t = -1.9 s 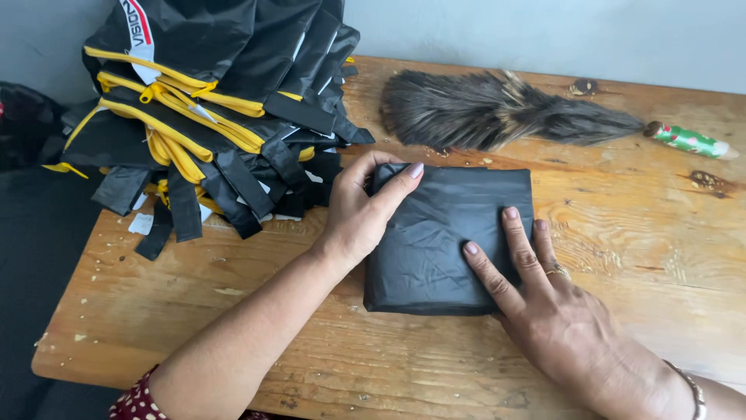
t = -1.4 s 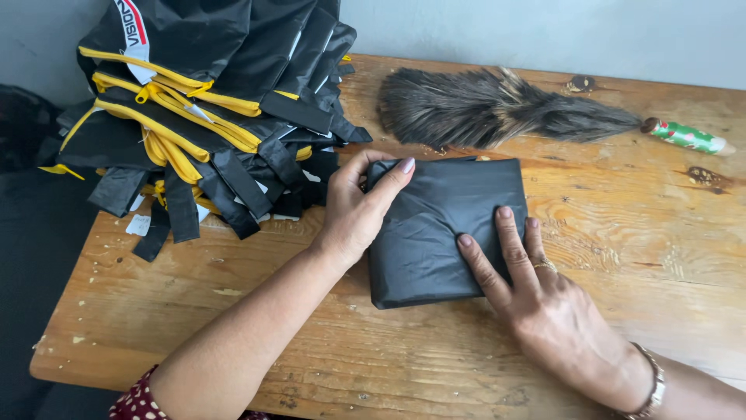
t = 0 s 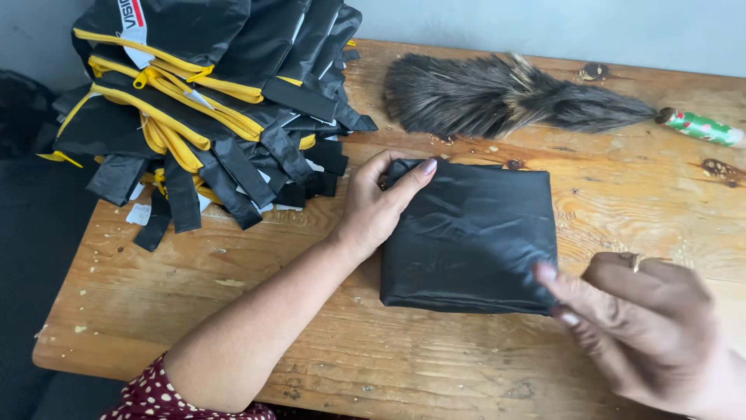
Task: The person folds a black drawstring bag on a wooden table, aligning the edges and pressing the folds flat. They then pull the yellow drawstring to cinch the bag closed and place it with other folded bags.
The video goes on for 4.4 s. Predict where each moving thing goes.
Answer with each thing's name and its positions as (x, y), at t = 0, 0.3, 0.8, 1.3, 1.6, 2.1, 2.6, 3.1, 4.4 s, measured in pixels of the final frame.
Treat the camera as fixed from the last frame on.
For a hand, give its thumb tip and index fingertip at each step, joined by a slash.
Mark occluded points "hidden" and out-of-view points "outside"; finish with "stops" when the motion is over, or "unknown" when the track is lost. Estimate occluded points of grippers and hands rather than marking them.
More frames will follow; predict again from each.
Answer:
black pouch with yellow zipper: (186, 26) (186, 26) (186, 26) (186, 26) (186, 26) (186, 26) (186, 26) (186, 26) outside
left hand: (433, 166)/(427, 171) (432, 166)/(424, 173) (434, 166)/(425, 175) (438, 168)/(428, 178) (439, 169)/(432, 176) (439, 168)/(428, 181) (446, 175)/(436, 176) (473, 208)/(439, 177) (206, 59)/(206, 61)
right hand: (557, 306)/(540, 266) (510, 318)/(497, 246) (488, 309)/(486, 266) (483, 319)/(477, 274) (472, 318)/(477, 275) (484, 345)/(479, 274) (483, 312)/(483, 275) (483, 315)/(487, 230) (498, 284)/(482, 220)

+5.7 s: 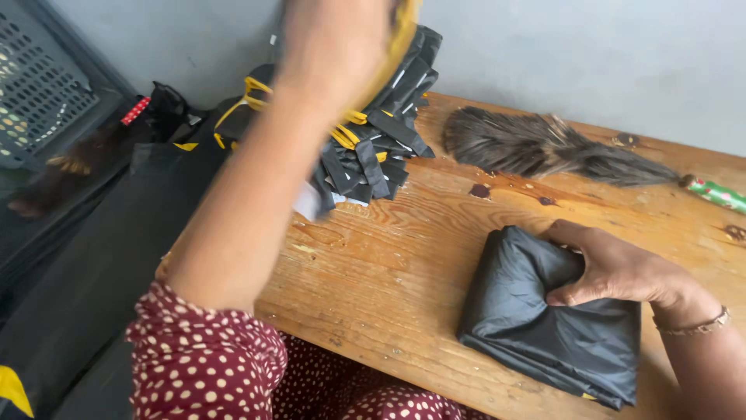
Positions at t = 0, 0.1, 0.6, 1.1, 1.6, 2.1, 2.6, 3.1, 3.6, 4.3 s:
folded black fabric bundle: (552, 315) (553, 322) (584, 331) (547, 321) (548, 323) (546, 317) (538, 304) (538, 297) (544, 287) (537, 245)
black pouch with yellow zipper: (370, 110) (375, 115) (432, 203) (426, 209) (433, 212) (457, 203) (445, 202) (441, 203) (431, 220) (447, 181)
right hand: (549, 303)/(533, 250) (552, 313)/(531, 249) (604, 342)/(574, 277) (534, 288)/(534, 264) (532, 286)/(523, 226) (535, 267)/(527, 231) (496, 319)/(511, 263) (490, 334)/(507, 264) (509, 288)/(506, 269) (508, 279)/(530, 253)

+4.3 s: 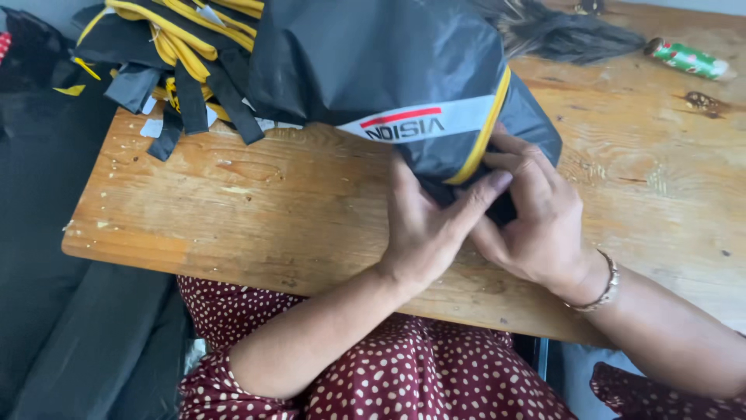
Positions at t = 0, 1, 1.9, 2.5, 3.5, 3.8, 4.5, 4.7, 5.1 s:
folded black fabric bundle: (495, 146) (498, 158) (481, 147) (470, 151) (473, 189) (494, 157) (478, 168) (480, 155) (476, 142)
black pouch with yellow zipper: (379, 76) (567, 27) (519, 5) (496, 9) (556, 38) (517, 12) (488, 6) (472, 15) (482, 17)
left hand: (497, 173)/(449, 133) (486, 145)/(453, 91) (460, 137)/(433, 64) (452, 117)/(424, 90) (470, 179)/(453, 105) (473, 158)/(434, 70) (453, 133)/(428, 122) (439, 114)/(408, 131) (470, 129)/(418, 99)
right hand: (467, 193)/(489, 159) (569, 151)/(568, 83) (533, 128)/(539, 100) (529, 105)/(528, 119) (557, 163)/(553, 132) (555, 148)/(543, 87) (518, 137)/(501, 115) (512, 123)/(507, 102) (515, 117)/(540, 100)

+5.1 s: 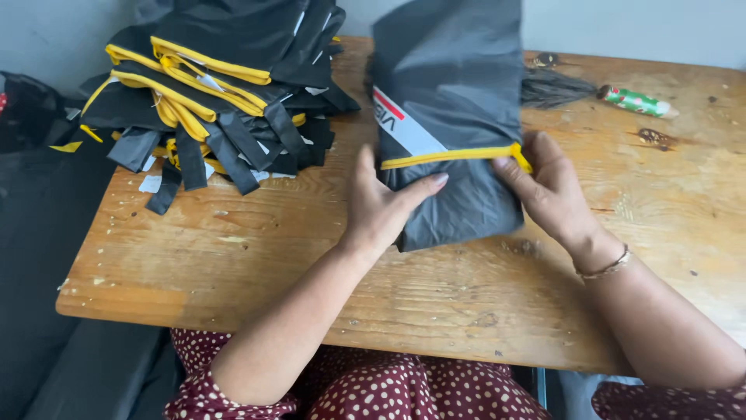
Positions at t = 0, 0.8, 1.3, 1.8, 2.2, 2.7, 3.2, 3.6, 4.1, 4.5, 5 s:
folded black fabric bundle: (455, 187) (438, 197) (419, 253) (442, 260) hidden hidden hidden (454, 259) (448, 333) (443, 342) (467, 287)
black pouch with yellow zipper: (449, 82) (438, 101) (423, 169) (468, 133) (503, 149) (519, 172) (440, 165) (447, 185) (442, 236) (441, 252) (471, 258)
left hand: (447, 179)/(399, 151) (409, 224)/(379, 168) (392, 235)/(379, 212) (403, 259)/(384, 188) (429, 264)/(414, 224) (428, 298)/(408, 198) (416, 268)/(391, 193) (430, 273)/(382, 217) (408, 349)/(381, 294) (398, 320)/(369, 325) (381, 253)/(354, 269)
right hand: (487, 163)/(508, 146) (467, 198)/(512, 150) (461, 256)/(462, 229) (499, 229)/(499, 188) (501, 280)/(500, 209) (507, 254)/(493, 178) (471, 245)/(462, 210) (510, 255)/(527, 258) (492, 377)/(527, 292) (494, 347)/(540, 318) (518, 328)/(564, 249)

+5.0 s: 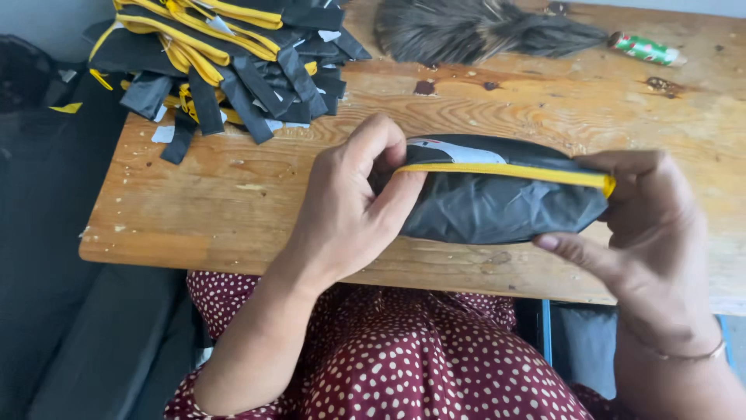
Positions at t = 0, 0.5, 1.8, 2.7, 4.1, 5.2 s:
folded black fabric bundle: (495, 204) (504, 136) (423, 52) (431, 73) (545, 173) (448, 125)
black pouch with yellow zipper: (499, 175) (476, 159) (422, 81) (408, 102) (517, 187) (475, 159)
left hand: (414, 169)/(390, 183) (446, 95)/(398, 108) (365, 10)/(344, 34) (440, 84)/(422, 35) (485, 225)/(497, 49) (470, 179)/(438, 118)
right hand: (541, 248)/(586, 169) (569, 138)/(572, 98) (456, 85)/(437, 43) (452, 91)/(459, 83) (509, 68)/(506, 60) (418, 183)/(428, 157)

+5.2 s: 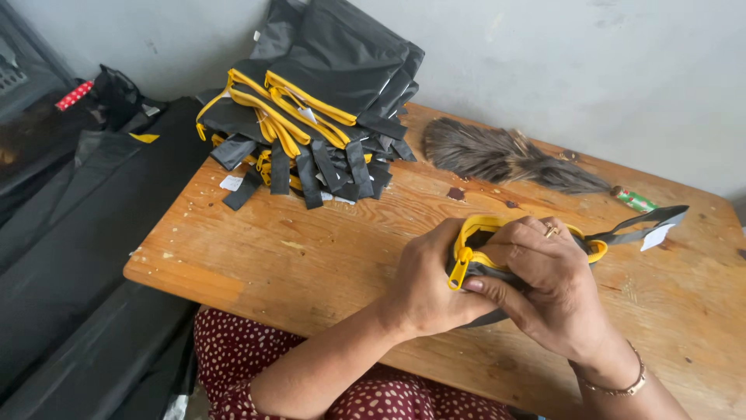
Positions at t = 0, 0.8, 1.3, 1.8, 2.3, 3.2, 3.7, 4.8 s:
folded black fabric bundle: (495, 243) (538, 262) (568, 275) (594, 294) hidden hidden hidden hidden
black pouch with yellow zipper: (513, 274) (524, 284) (524, 291) (547, 303) (536, 298) (501, 276) (491, 279) (485, 284)
left hand: (506, 289)/(487, 234) (506, 304)/(502, 254) (508, 298)/(514, 267) (501, 334)/(486, 325) (502, 319)/(490, 311) (493, 230)/(459, 183) (531, 270)/(498, 214) (469, 241)/(446, 235)
right hand: (465, 283)/(476, 264) (472, 297)/(472, 285) (481, 302)/(475, 279) (503, 313)/(499, 311) (557, 260)/(565, 283) (533, 225)/(546, 194) (489, 279)/(500, 227) (505, 270)/(523, 240)

